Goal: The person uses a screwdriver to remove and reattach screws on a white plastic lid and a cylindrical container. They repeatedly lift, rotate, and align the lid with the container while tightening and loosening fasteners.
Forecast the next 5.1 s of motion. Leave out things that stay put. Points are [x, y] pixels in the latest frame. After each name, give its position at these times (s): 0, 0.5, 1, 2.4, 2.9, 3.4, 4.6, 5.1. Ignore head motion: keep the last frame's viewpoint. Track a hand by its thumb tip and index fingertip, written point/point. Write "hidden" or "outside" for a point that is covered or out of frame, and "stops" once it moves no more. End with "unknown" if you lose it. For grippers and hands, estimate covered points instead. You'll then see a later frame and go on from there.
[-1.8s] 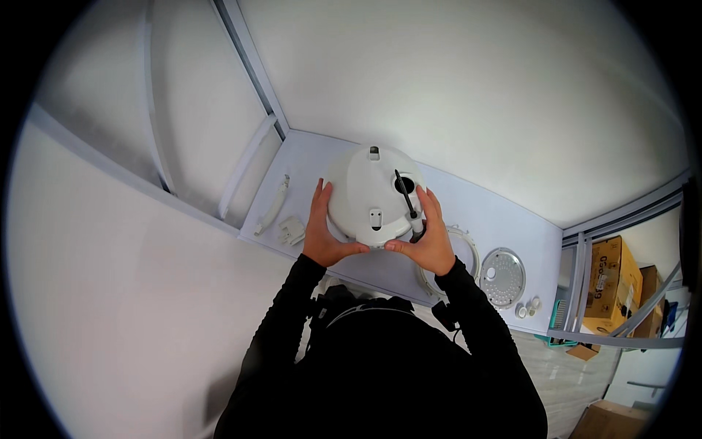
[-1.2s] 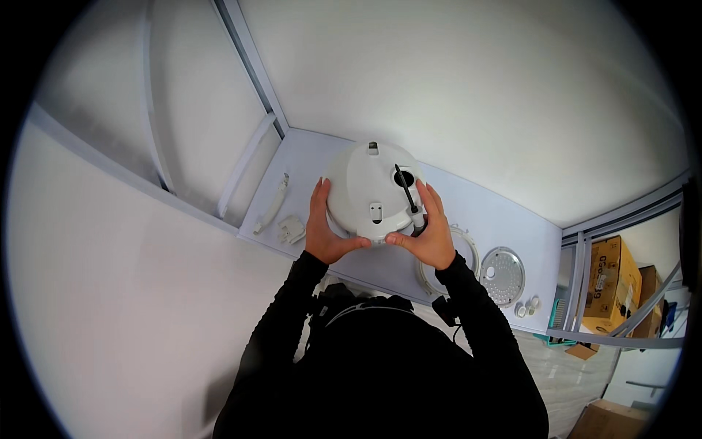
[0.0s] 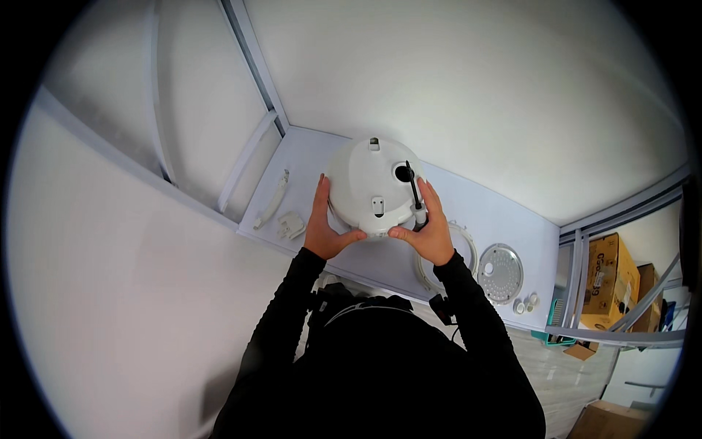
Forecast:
gray-handled screwdriver: [419, 207] [418, 210] [424, 215] [343, 256] [335, 254] [379, 250] [406, 236] [409, 233]
small white plastic hinge cover: [290, 225] [290, 225] [290, 225] [296, 222] [290, 224] [331, 251] [374, 236] [377, 229]
left hand: [364, 237]/[324, 180] [363, 234]/[326, 178] [360, 237]/[320, 184] [302, 243]/[307, 235] [299, 235]/[301, 230] [332, 255]/[336, 242] [364, 241]/[354, 223] [374, 239]/[371, 204]
right hand: [390, 236]/[421, 179] [390, 234]/[420, 181] [398, 231]/[428, 188] [323, 260]/[331, 249] [320, 261]/[326, 243] [352, 256]/[364, 246] [385, 243]/[395, 235] [388, 239]/[401, 233]

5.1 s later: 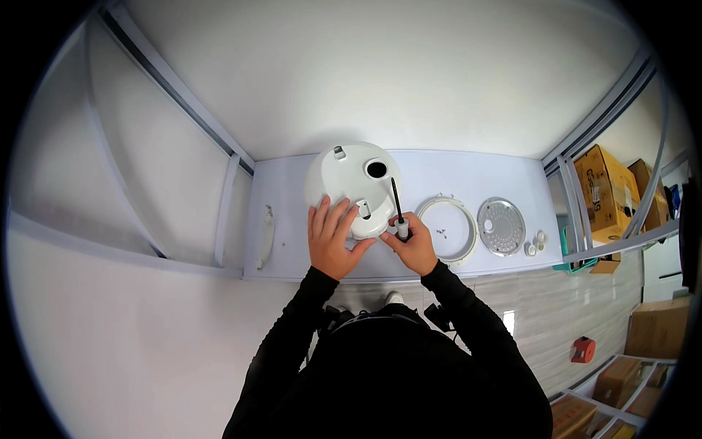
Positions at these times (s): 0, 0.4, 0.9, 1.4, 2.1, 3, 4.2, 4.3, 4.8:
gray-handled screwdriver: [401, 222] [401, 228] [393, 224] [391, 226] [389, 227] [385, 222] [389, 237] stops
left hand: [371, 239]/[356, 209] [373, 239]/[356, 211] [361, 240]/[354, 213] [361, 238]/[354, 212] [361, 237]/[354, 211] [367, 225]/[356, 193] [373, 241]/[362, 208] [373, 241]/[362, 208] [351, 246]/[330, 214]
right hand: [384, 234]/[393, 225] [388, 233]/[395, 206] [387, 232]/[380, 203] [387, 231]/[380, 204] [387, 229]/[376, 204] [382, 225]/[371, 195] [388, 235]/[375, 207] stops

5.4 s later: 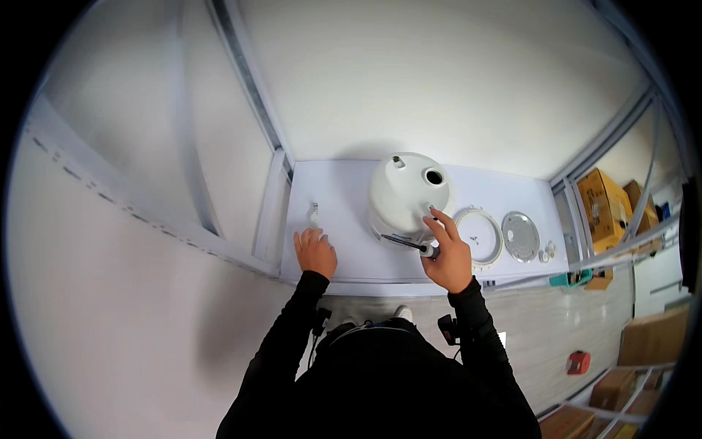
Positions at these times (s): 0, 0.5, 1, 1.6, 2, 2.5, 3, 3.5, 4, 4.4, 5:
gray-handled screwdriver: [423, 249] [408, 270] [423, 268] [480, 290] [498, 292] [499, 291] [493, 288] [475, 285] [465, 277] [460, 276] [452, 274]
small metal screw: hidden hidden [367, 243] [455, 260] [475, 269] [473, 271] [459, 262] [442, 254] [437, 243] [435, 241] hidden
left hand: [330, 247]/[326, 239] [327, 246]/[329, 247] [366, 253]/[367, 243] [442, 258]/[443, 248] [461, 268]/[461, 258] [458, 270]/[458, 260] [446, 260]/[444, 250] [430, 250]/[431, 246] [426, 241]/[431, 244] [425, 240]/[429, 241] [434, 253]/[438, 247]
right hand: [430, 256]/[426, 221] [411, 274]/[411, 246] [420, 273]/[423, 255] [475, 299]/[477, 285] [495, 302]/[497, 284] [496, 301]/[495, 284] [497, 304]/[496, 277] [484, 304]/[481, 282] [474, 302]/[475, 281] [467, 301]/[469, 281] [466, 294]/[460, 281]

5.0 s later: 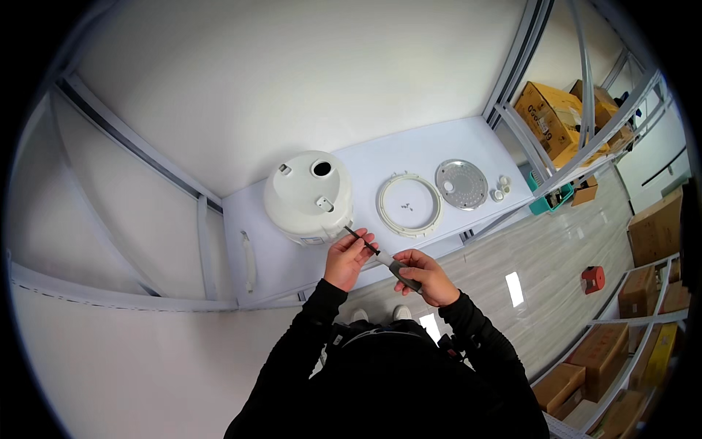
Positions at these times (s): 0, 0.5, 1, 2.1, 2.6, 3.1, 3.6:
left hand: [359, 239]/[364, 231] [363, 236]/[367, 233] [381, 261]/[386, 244] [388, 270]/[395, 251] [387, 270]/[392, 257] [385, 261]/[386, 257] [379, 265]/[384, 256]
right hand: [401, 271]/[394, 258] [403, 278]/[404, 259] [400, 278]/[405, 261] [411, 270]/[409, 264] [402, 277]/[399, 278] [394, 281]/[404, 261] [394, 277]/[393, 271]

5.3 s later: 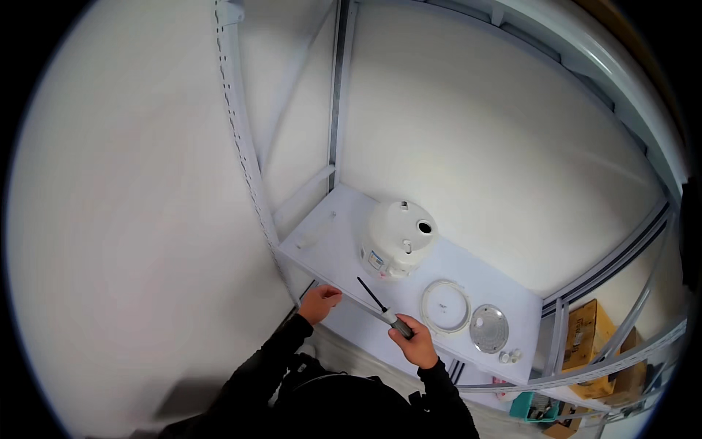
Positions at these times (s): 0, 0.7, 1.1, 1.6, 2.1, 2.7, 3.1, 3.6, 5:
white rice cooker with hinged lid: [399, 238] [399, 238] [399, 238] [399, 238] [400, 235] [401, 240] [389, 246] [387, 246] [370, 224]
gray-handled screwdriver: [387, 314] [357, 274] [359, 252] [374, 248] [450, 239] [439, 233] [431, 263] [432, 252] [404, 262]
curved white plastic handle: [316, 232] [316, 232] [324, 234] [327, 226] [371, 205] [372, 220] [354, 206] [358, 215] [342, 201]
left hand: [339, 296]/[340, 294] [312, 256]/[315, 243] [315, 255]/[315, 242] [321, 227]/[323, 225] [365, 223]/[361, 203] [374, 238]/[362, 219] [356, 224]/[345, 207] [357, 236]/[350, 217] [321, 220]/[331, 205]
right hand: [388, 332]/[395, 319] [353, 290]/[361, 282] [350, 266]/[350, 261] [364, 261]/[374, 251] [436, 255]/[441, 240] [429, 254]/[429, 235] [423, 280]/[422, 264] [418, 264]/[421, 251] [376, 258]/[393, 245]

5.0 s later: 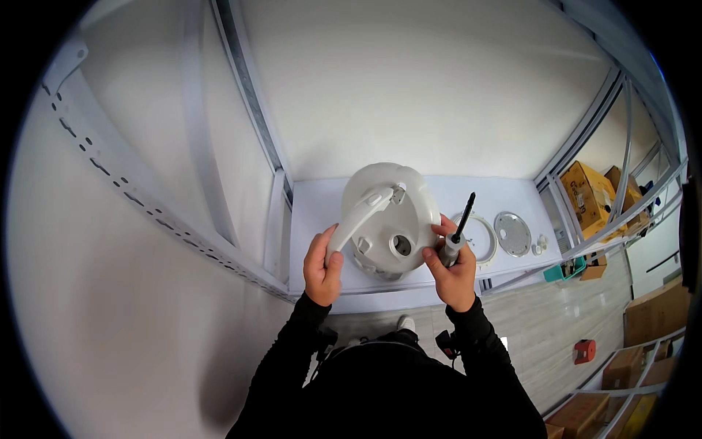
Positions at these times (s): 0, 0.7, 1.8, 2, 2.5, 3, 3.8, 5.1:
white rice cooker with hinged lid: [389, 219] [387, 221] [387, 219] [385, 219] [390, 222] [390, 219] [386, 222] [390, 235]
gray-handled screwdriver: [454, 240] [446, 248] [442, 248] [444, 243] [444, 238] [442, 237] [422, 243] [392, 292]
curved white plastic handle: [355, 218] [364, 217] [373, 213] [376, 211] [376, 212] [375, 208] [352, 203] hidden
left hand: [339, 251]/[334, 226] [348, 247]/[341, 222] [362, 245]/[355, 220] [358, 244]/[357, 220] [354, 242]/[352, 236] [355, 240]/[352, 226] [381, 265]/[339, 214] [359, 234]/[356, 219]
right hand: [424, 253]/[431, 229] [420, 259]/[427, 234] [419, 259]/[426, 224] [419, 256]/[426, 222] [421, 252]/[427, 218] [421, 254]/[426, 220] [400, 270]/[405, 221] [403, 298]/[404, 286]

